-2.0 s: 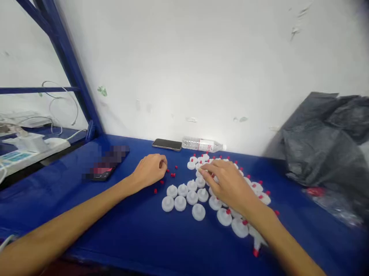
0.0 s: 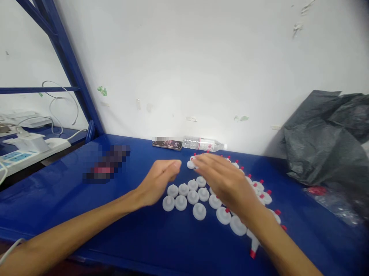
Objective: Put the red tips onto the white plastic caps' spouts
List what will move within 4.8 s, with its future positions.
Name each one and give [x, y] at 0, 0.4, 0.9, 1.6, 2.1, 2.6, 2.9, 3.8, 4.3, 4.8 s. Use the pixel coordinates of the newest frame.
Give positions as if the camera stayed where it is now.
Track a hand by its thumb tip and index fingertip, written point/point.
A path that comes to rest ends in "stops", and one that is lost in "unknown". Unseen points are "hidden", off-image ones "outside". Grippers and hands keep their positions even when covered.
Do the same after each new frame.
white plastic spout cap: [254, 242] [254, 242] [254, 242] [254, 242] [254, 242] [254, 242] [254, 242] [254, 242] [249, 232] [182, 161]
white plastic spout cap: [195, 162] [209, 164] hidden hidden hidden hidden hidden hidden hidden hidden
white plastic spout cap: hidden hidden hidden [203, 161] [188, 171] [207, 152] [201, 161] hidden hidden hidden
small red tip: [253, 254] [253, 254] [253, 254] [253, 254] [253, 254] [253, 254] [253, 254] [253, 254] [201, 198] [171, 166]
left hand: [179, 158]/[167, 175] [169, 155]/[170, 162] [163, 164]/[166, 167] [163, 163]/[167, 167] [177, 168]/[176, 171] [168, 150]/[159, 165] [164, 157]/[165, 162] unknown
right hand: [202, 168]/[187, 164] [204, 159]/[201, 159] [193, 166]/[193, 169] [198, 160]/[192, 164] [187, 172]/[176, 174] [204, 155]/[194, 150] [201, 157]/[195, 159] [223, 177]/[222, 183] [244, 218]/[242, 214] [174, 163]/[190, 172]

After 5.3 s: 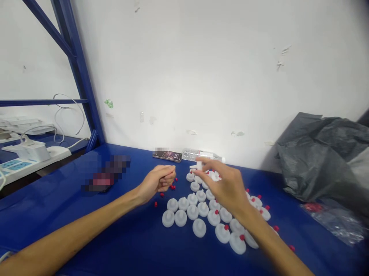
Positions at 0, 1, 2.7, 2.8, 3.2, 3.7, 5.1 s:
white plastic spout cap: [198, 166] [190, 183] hidden hidden hidden hidden hidden
white plastic spout cap: hidden hidden [203, 177] [203, 177] [202, 178] [190, 187] [194, 185]
left hand: [176, 164]/[166, 178] [167, 181]/[174, 180] [178, 185]/[183, 186] [178, 184]/[182, 187] [180, 183]/[185, 186] [183, 183]/[179, 189] [169, 184]/[168, 187]
right hand: [194, 170]/[199, 175] [191, 182]/[190, 186] [206, 174]/[209, 179] unknown

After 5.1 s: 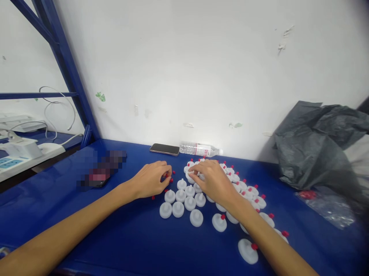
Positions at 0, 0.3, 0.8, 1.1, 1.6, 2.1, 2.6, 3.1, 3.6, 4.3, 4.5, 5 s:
white plastic spout cap: [219, 222] [219, 222] [219, 222] [219, 222] [219, 222] [218, 222] [197, 182] [189, 181] [212, 168] [191, 177] hidden hidden
white plastic spout cap: [187, 170] [185, 173] [187, 169] [184, 170] [182, 176] stops
small red tip: [223, 217] [223, 217] [223, 217] [223, 217] [223, 217] [222, 217] [190, 182] [178, 179] hidden hidden hidden hidden
left hand: [167, 177]/[166, 180] [167, 177]/[167, 179] [167, 177]/[166, 181] [168, 178]/[167, 182] [167, 178]/[167, 182] [168, 175]/[168, 180] [171, 170]/[174, 176] [179, 180]/[174, 186] [167, 152]/[153, 171] [163, 169]/[170, 170] [163, 171]/[172, 170] [163, 174]/[169, 176]
right hand: [190, 172]/[186, 174] [188, 174]/[182, 175] [198, 166]/[193, 171] [189, 171]/[185, 175] [190, 170]/[185, 169] [228, 232]/[215, 227] [189, 183]/[188, 185] [175, 187]/[178, 184] [201, 163]/[198, 164] [189, 175]/[186, 178] [188, 180]/[185, 181] [204, 169]/[203, 174]

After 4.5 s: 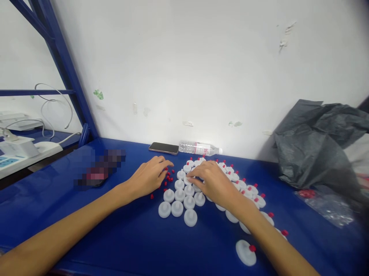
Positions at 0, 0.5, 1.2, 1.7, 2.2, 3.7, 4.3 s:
white plastic spout cap: [246, 252] [246, 252] [246, 252] [246, 252] [246, 252] hidden [186, 175]
white plastic spout cap: hidden [204, 166] [201, 162] [188, 178] [195, 164] hidden hidden
small red tip: [252, 248] [252, 248] [252, 248] [252, 248] [252, 248] hidden [179, 177]
left hand: [162, 170]/[171, 169] [162, 173]/[168, 175] [165, 172]/[170, 175] [181, 183]/[177, 182] unknown
right hand: [188, 179]/[184, 180] [204, 168]/[202, 173] [204, 162]/[205, 165] [185, 177]/[182, 176] [195, 167]/[191, 169] unknown

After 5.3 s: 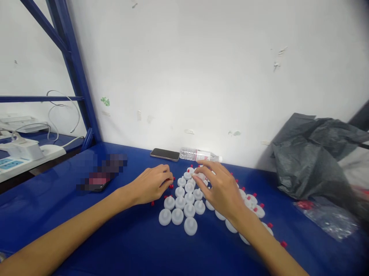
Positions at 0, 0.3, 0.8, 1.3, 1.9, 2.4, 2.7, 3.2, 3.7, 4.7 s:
white plastic spout cap: hidden [190, 177] [188, 181] [189, 183] [162, 169] [167, 172] stops
white plastic spout cap: hidden hidden hidden hidden [222, 213] [219, 194] [205, 182] [191, 190] [192, 180] [196, 180]
left hand: [169, 179]/[169, 185] [175, 179]/[180, 175] [182, 183]/[183, 186] [181, 181]/[183, 185] [160, 164]/[161, 168] [162, 161]/[165, 164] [166, 165]/[169, 168] [180, 190]/[180, 198] [178, 175]/[166, 191] [164, 168]/[158, 177]
right hand: [196, 174]/[192, 174] [188, 178]/[185, 180] [183, 181]/[184, 189] [183, 181]/[181, 179] [214, 183]/[221, 189] [217, 192]/[224, 196] [204, 181]/[208, 184] [180, 191]/[179, 182] [188, 182]/[181, 173] [198, 180]/[200, 183]

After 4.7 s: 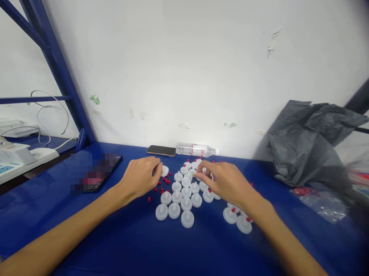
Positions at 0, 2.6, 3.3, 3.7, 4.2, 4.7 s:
white plastic spout cap: hidden hidden [196, 169] [181, 181] [172, 163] [171, 165]
right hand: [194, 174]/[197, 177] [187, 170]/[182, 166] [193, 167]/[190, 161] [178, 181]/[173, 174] [209, 159]/[204, 163] [207, 162]/[205, 167]

